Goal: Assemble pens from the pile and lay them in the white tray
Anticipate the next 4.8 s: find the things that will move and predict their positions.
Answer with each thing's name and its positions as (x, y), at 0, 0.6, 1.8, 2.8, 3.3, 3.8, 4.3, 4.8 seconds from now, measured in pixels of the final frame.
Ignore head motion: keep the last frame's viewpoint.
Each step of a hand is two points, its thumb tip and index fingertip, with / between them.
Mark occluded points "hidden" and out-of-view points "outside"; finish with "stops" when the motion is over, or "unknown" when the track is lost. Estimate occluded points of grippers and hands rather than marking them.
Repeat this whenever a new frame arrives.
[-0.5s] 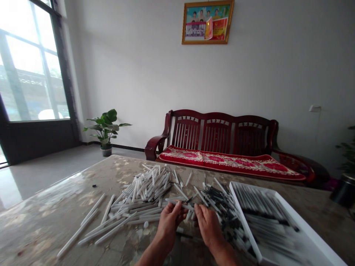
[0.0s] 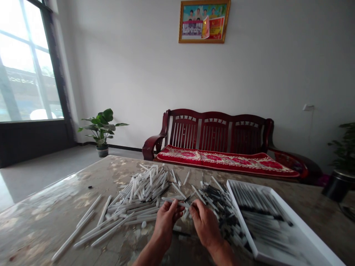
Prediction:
translucent white pen: (176, 202) (177, 204) (166, 199) (165, 199) (169, 200) (170, 200) (172, 200) (188, 206)
clear pen cap: hidden hidden hidden hidden hidden (205, 205) (196, 208) (200, 200)
left hand: (180, 200)/(178, 205) (181, 201)/(178, 205) (168, 196)/(165, 198) (169, 195)/(165, 198) (172, 196)/(170, 198) (172, 196)/(170, 198) (172, 196)/(174, 199) (186, 210)/(189, 206)
right hand: (192, 204)/(191, 212) (193, 202)/(192, 215) (201, 209)/(196, 209) (192, 217)/(185, 220) (215, 207)/(211, 201) (208, 209)/(202, 206) (202, 213)/(198, 213) (202, 197)/(201, 197)

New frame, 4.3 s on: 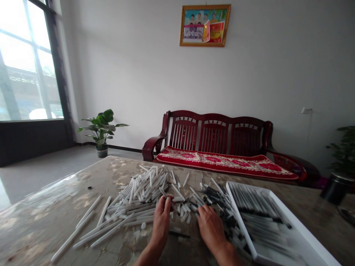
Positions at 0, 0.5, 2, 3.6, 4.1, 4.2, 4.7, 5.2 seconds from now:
translucent white pen: (172, 201) (188, 207) (189, 209) (260, 216) hidden hidden hidden hidden
clear pen cap: (195, 210) (199, 201) (196, 206) hidden hidden hidden hidden hidden
left hand: (172, 197)/(173, 200) (186, 212)/(189, 208) (185, 212)/(188, 211) (179, 210)/(182, 205) (176, 210)/(182, 207) (175, 211)/(181, 205) (160, 200)/(160, 191) (168, 219)/(167, 205)
right hand: (202, 215)/(197, 214) (201, 199)/(200, 198) (196, 205)/(198, 204) (264, 213)/(268, 214) (265, 223)/(266, 218) (263, 223)/(263, 216) (206, 220)/(200, 219) (208, 224)/(199, 224)

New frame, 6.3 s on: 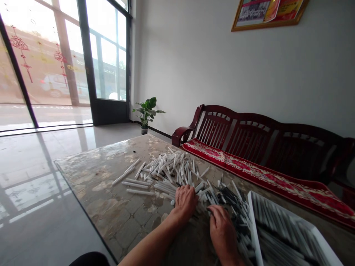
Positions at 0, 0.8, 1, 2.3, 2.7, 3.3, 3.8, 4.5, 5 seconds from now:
translucent white pen: (195, 189) (192, 191) (193, 192) (193, 188) (193, 189) (193, 190) (200, 198) (200, 195) (194, 193)
thin black ink refill: hidden hidden (206, 217) (213, 206) (212, 204) (211, 204) (210, 206) hidden hidden
left hand: (197, 197)/(195, 196) (197, 189)/(195, 187) (198, 191)/(196, 189) (196, 184)/(195, 186) (195, 183)/(193, 186) (197, 184)/(195, 187) (208, 198)/(205, 200) (207, 195)/(205, 197) (202, 191)/(199, 192)
right hand: (214, 213)/(208, 208) (207, 221)/(204, 220) (207, 223)/(203, 224) (219, 215)/(214, 210) (220, 215)/(215, 210) (220, 215)/(214, 209) (213, 214)/(211, 209) (224, 207)/(223, 209) (235, 220)/(231, 219)

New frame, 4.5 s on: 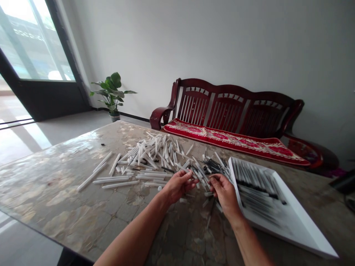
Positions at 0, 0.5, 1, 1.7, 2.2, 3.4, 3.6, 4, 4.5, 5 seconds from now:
translucent white pen: (186, 173) (181, 172) (178, 173) (179, 172) (185, 173) (185, 174) (186, 174) (186, 175) (187, 174) (190, 176)
left hand: (193, 172)/(192, 173) (188, 169)/(186, 170) (191, 169)/(188, 170) (191, 169)/(188, 170) (195, 173)/(192, 173) (199, 177)/(195, 178) stops
right hand: (210, 179)/(210, 179) (220, 185)/(216, 184) (216, 186)/(213, 187) (215, 185)/(211, 184) (203, 177)/(203, 176) (205, 178)/(203, 183) (206, 177)/(203, 185) (206, 176)/(202, 187) (204, 178)/(202, 184) (207, 176)/(204, 186)

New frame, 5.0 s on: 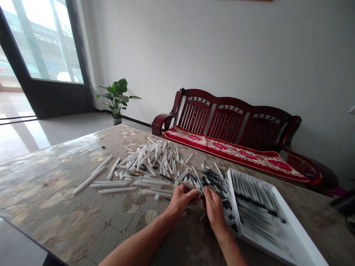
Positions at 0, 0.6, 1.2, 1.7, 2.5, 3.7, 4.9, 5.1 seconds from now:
translucent white pen: (189, 186) (192, 184) (178, 177) (180, 176) (184, 183) (192, 184) (251, 200) (246, 197)
clear pen cap: hidden hidden (183, 214) (203, 194) (207, 190) (205, 188) hidden hidden
left hand: (200, 189)/(195, 190) (197, 184)/(198, 193) (186, 173)/(184, 175) (184, 173)/(180, 174) (192, 181)/(189, 182) (195, 185)/(192, 185) (179, 171)/(177, 171) (175, 173)/(176, 171)
right hand: (206, 187)/(202, 198) (210, 186)/(209, 202) (186, 210)/(181, 207) (203, 194)/(203, 192) (208, 190)/(208, 189) (205, 191)/(201, 187) (264, 206)/(260, 206) (246, 194)/(241, 194)

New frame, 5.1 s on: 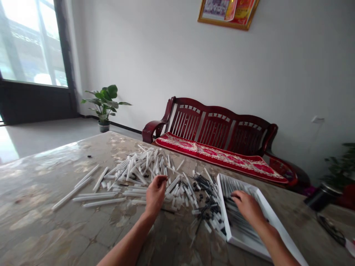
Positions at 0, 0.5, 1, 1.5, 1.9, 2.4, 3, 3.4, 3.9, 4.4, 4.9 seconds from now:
translucent white pen barrel: hidden hidden hidden hidden (169, 188) (173, 178) (159, 179) (157, 179) (160, 181) (167, 183) (172, 184)
thin black ink refill: hidden hidden hidden hidden hidden hidden hidden (188, 203) (184, 195) (183, 193) (188, 191)
left hand: (167, 180)/(167, 179) (165, 184)/(170, 182) (171, 189)/(175, 186) (158, 180)/(161, 175) (156, 180)/(160, 175) (174, 182)/(175, 175) (165, 175)/(166, 180) (158, 171)/(159, 177) (165, 174)/(164, 179) (174, 179)/(172, 183) (177, 184)/(177, 186)
right hand: (234, 197)/(230, 198) (193, 192)/(194, 194) (193, 195)/(192, 191) (189, 189)/(185, 187) (175, 183)/(170, 187) (176, 177)/(175, 176) (185, 213)/(181, 213) (194, 206)/(191, 207) (192, 202)/(190, 203) (190, 198)/(189, 200) (197, 189)/(194, 195)

